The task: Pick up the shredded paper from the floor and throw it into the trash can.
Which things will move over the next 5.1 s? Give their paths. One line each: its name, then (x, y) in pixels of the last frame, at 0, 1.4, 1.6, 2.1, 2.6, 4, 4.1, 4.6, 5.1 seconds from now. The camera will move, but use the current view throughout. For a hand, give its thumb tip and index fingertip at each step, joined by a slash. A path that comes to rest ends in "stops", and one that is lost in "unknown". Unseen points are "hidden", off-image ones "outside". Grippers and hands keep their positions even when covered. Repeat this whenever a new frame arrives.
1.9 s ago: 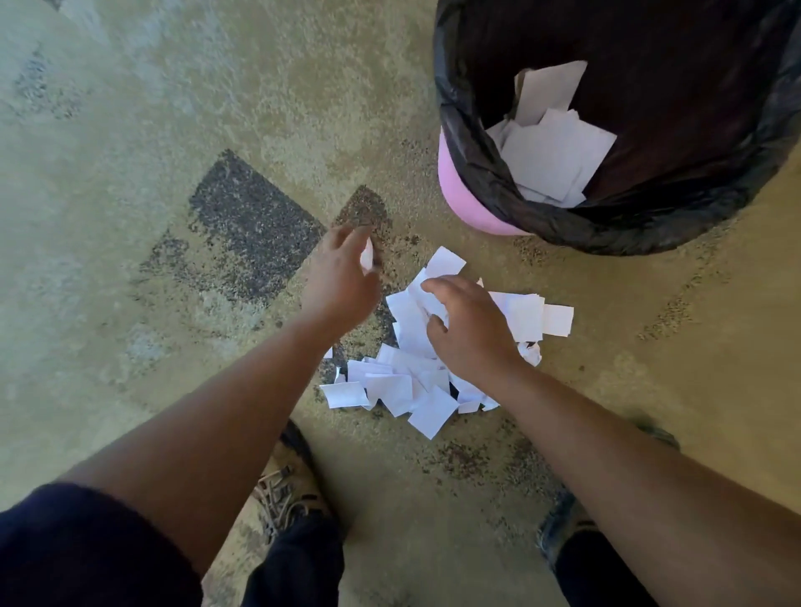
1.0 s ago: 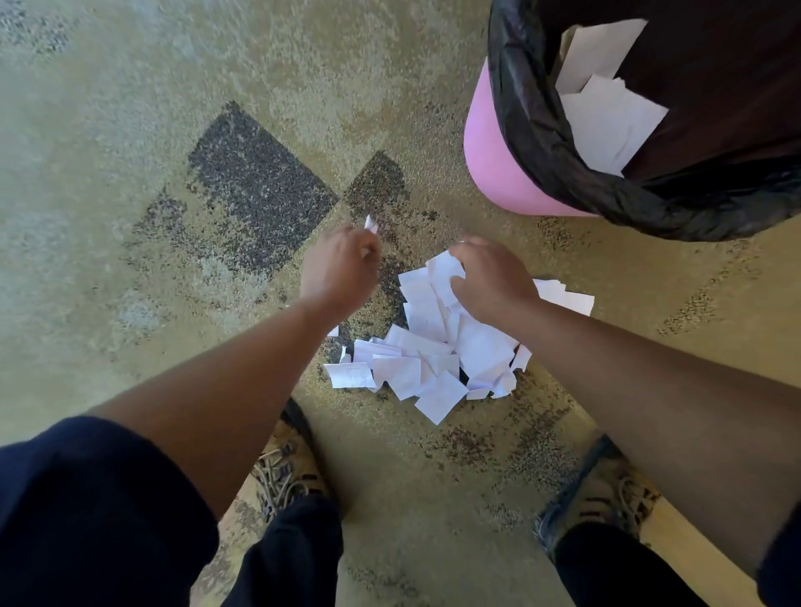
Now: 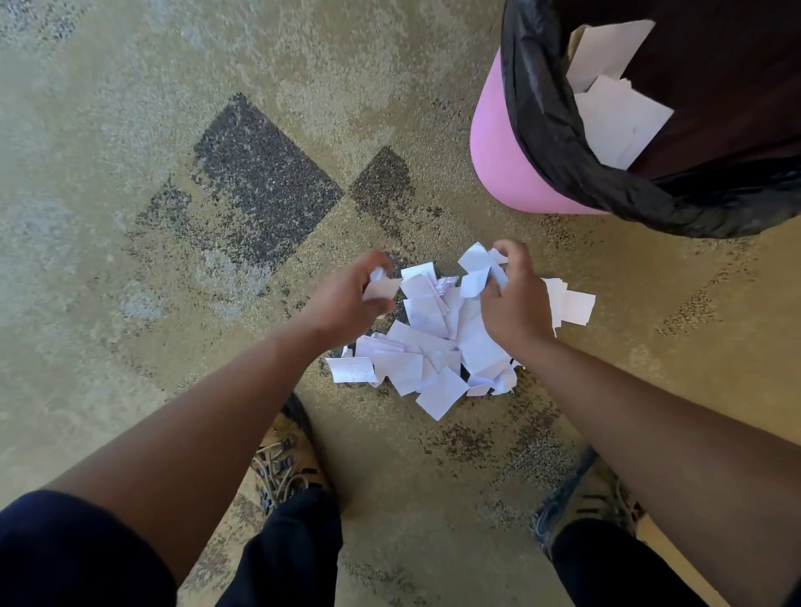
handful of white paper scraps: (481, 268) (447, 295) (447, 297) (442, 303) (463, 283) (599, 99) stops
handful of white paper scraps: hidden hidden hidden hidden hidden (509, 334) (509, 334) (468, 327) (482, 329)
left hand: (391, 304)/(394, 265) (423, 303)/(428, 296) (417, 302)/(431, 297) (423, 310)/(419, 296) (469, 290)/(476, 287) (500, 236)/(513, 228) (458, 271)/(472, 254) (414, 306)/(436, 269) (415, 362)/(418, 345)
right hand: (493, 280)/(491, 254) (480, 308)/(470, 262) (475, 312)/(466, 273) (474, 300)/(465, 285) (496, 302)/(494, 279) (591, 298)/(559, 293) (544, 318)/(524, 307) (483, 341)/(485, 303) (492, 334)/(492, 325)

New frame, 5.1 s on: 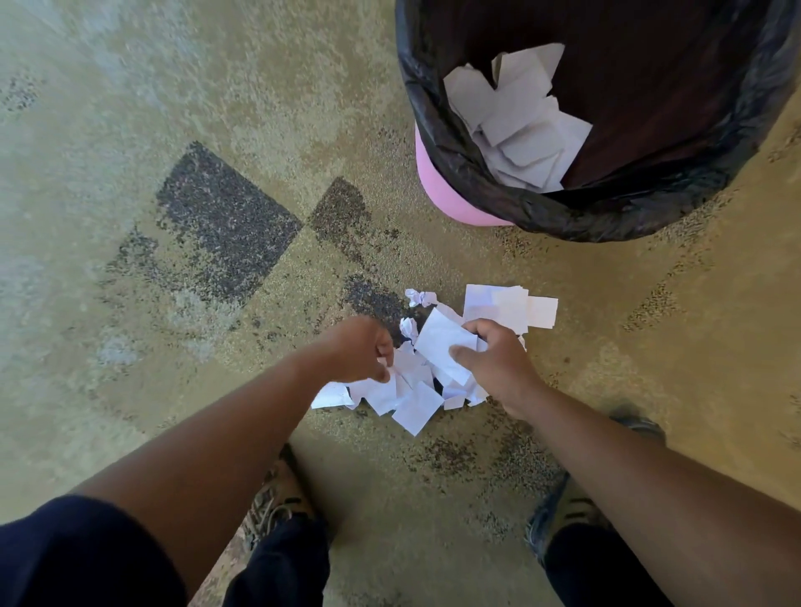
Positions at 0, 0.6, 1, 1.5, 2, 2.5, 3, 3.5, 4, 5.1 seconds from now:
handful of white paper scraps: (444, 343) (434, 330) (401, 341) (403, 324) (379, 293) (370, 275) (464, 247) (559, 115) (511, 121) (511, 121)
left hand: (385, 381)/(387, 364) (373, 354)/(374, 345) (391, 335)/(378, 332) (395, 320)/(382, 306) (364, 295)/(352, 294) (353, 282)/(340, 282) (426, 233)/(420, 202) (550, 83)/(554, 45) (472, 172)/(471, 188) (408, 332)/(421, 327)
right hand: (455, 346)/(455, 338) (453, 344)/(455, 341) (435, 332)/(421, 329) (422, 343)/(432, 320) (435, 354)/(432, 334) (425, 351)/(427, 365) (521, 275)/(491, 256) (615, 132)/(617, 56) (539, 242)/(517, 247) (494, 321)/(501, 312)

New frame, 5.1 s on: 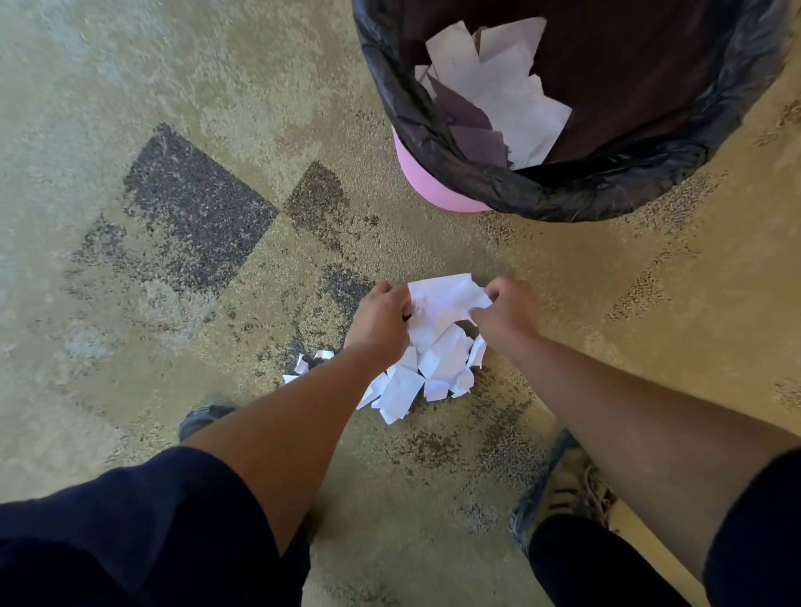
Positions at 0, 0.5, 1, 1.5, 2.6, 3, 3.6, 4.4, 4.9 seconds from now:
handful of white paper scraps: (428, 320) (429, 307) (423, 307) (417, 298) (565, 35) (492, 111) stops
handful of white paper scraps: hidden hidden hidden hidden (449, 336) (449, 336) (449, 336) (496, 299) (439, 345)
left hand: (389, 322)/(402, 317) (408, 318)/(406, 287) (416, 323)/(418, 300) (429, 306)/(424, 293) (571, 49)/outside (495, 64)/(548, 52) (393, 352)/(379, 317) (353, 332)/(354, 338) (416, 346)/(409, 343)
right hand: (477, 310)/(484, 301) (448, 319)/(459, 274) (435, 324)/(435, 300) (418, 323)/(415, 313) (616, 11)/outside (609, 105)/(575, 45) (436, 317)/(449, 270) (510, 323)/(502, 319) (471, 350)/(474, 350)

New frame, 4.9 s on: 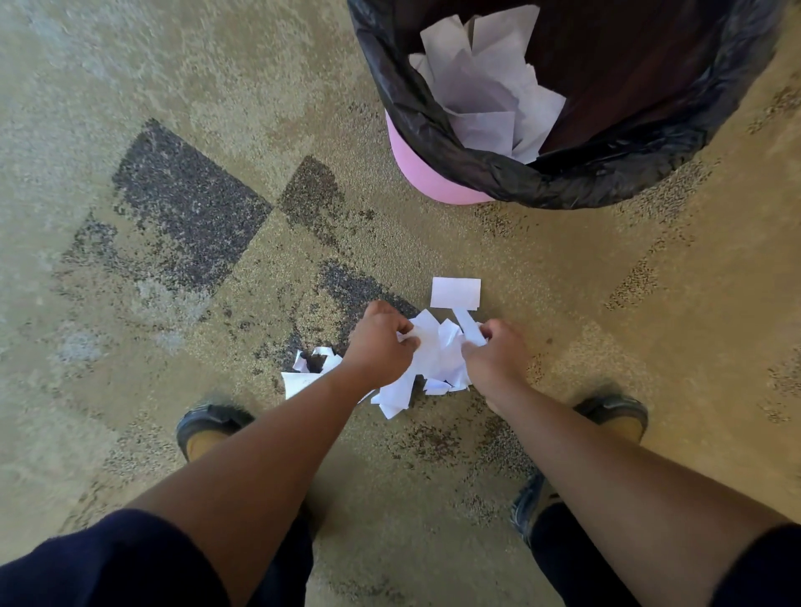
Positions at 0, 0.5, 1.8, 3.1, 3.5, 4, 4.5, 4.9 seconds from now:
handful of white paper scraps: (438, 338) (436, 340) (430, 312) (528, 80) (496, 91) stops
left hand: (414, 340)/(408, 338) (416, 333)/(414, 329) (401, 310)/(417, 288) (515, 49)/outside (463, 57)/(475, 44) (332, 355)/(329, 313) (323, 388)/(315, 353) (313, 369)/(312, 366)
right hand: (469, 343)/(473, 342) (436, 347)/(443, 335) (416, 327)/(417, 302) (509, 81)/(553, 12) (546, 71)/(542, 45) (449, 317)/(446, 276) (419, 331)/(416, 323) (416, 352)/(407, 354)

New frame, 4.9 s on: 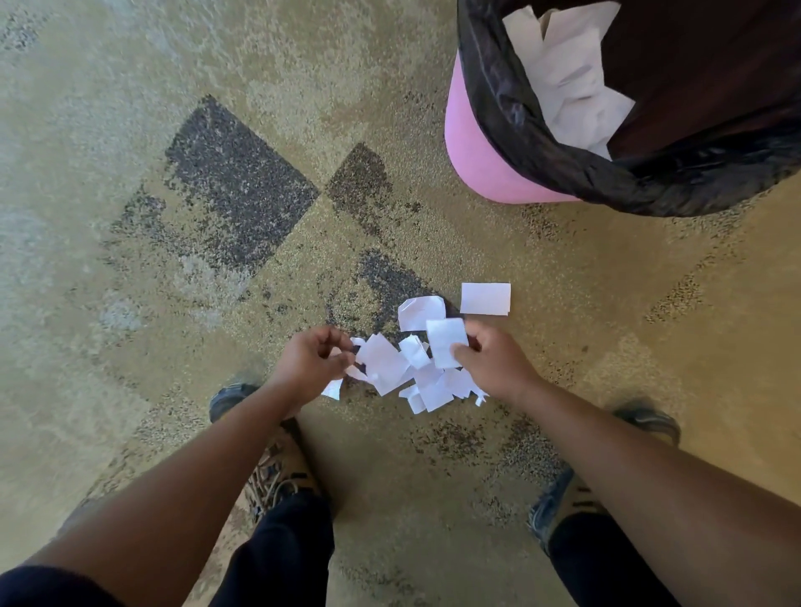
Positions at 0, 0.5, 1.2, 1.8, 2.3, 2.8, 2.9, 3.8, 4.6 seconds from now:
handful of white paper scraps: (413, 355) (385, 362) (391, 356) (367, 373) (370, 376) (376, 360) (375, 359) (394, 386) (519, 182)
left hand: (348, 358)/(348, 354) (372, 393)/(322, 351) (334, 394)/(331, 397) (340, 394)/(331, 393) (350, 396)/(349, 393) (376, 371)/(361, 370) (374, 368)/(356, 368) (366, 386)/(382, 368) (571, 149)/(554, 102)
right hand: (454, 349)/(445, 350) (424, 368)/(416, 335) (411, 363)/(408, 362) (410, 364)/(404, 362) (396, 362)/(391, 335) (400, 374)/(402, 373) (402, 371)/(404, 371) (447, 378)/(436, 373) (614, 185)/(579, 144)

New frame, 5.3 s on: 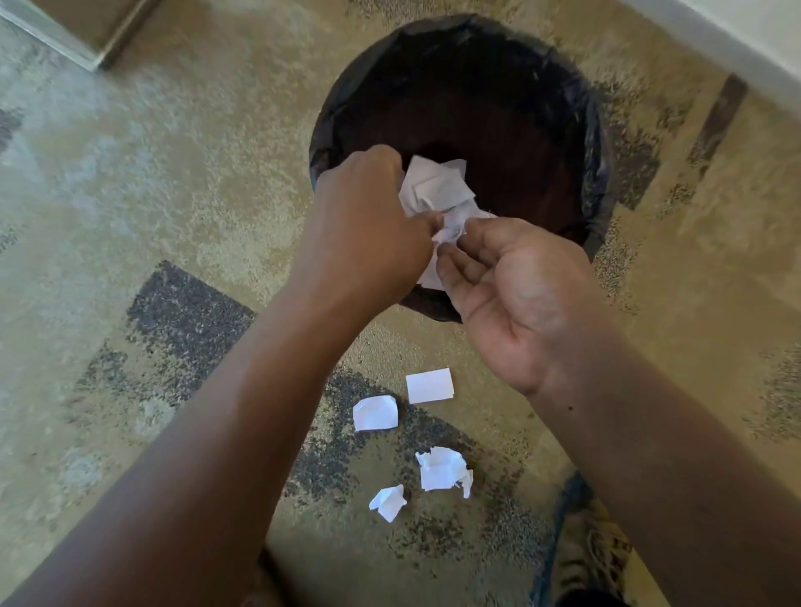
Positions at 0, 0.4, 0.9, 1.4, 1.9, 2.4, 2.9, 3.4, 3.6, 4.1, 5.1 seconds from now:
handful of white paper scraps: (425, 444) (425, 444) (425, 444) (406, 469) (420, 482) (448, 474) (435, 447) (429, 308) (457, 248) (441, 234) (441, 234)
left hand: (442, 210)/(413, 181) (367, 319)/(378, 321) (379, 422)/(371, 386) (395, 504)/(392, 491) (377, 491)/(394, 486) (406, 481)/(433, 433) (423, 451)/(422, 437) (407, 317)/(407, 284) (440, 247)/(441, 199) (434, 225)/(420, 187) (376, 511)/(412, 462)
right hand: (461, 238)/(453, 223) (462, 352)/(436, 350) (428, 403)/(422, 365) (431, 427)/(433, 422) (459, 481)/(450, 475) (459, 475)/(460, 464) (423, 446)/(424, 431) (409, 326)/(415, 280) (455, 256)/(459, 211) (488, 237)/(473, 207) (480, 504)/(468, 495)

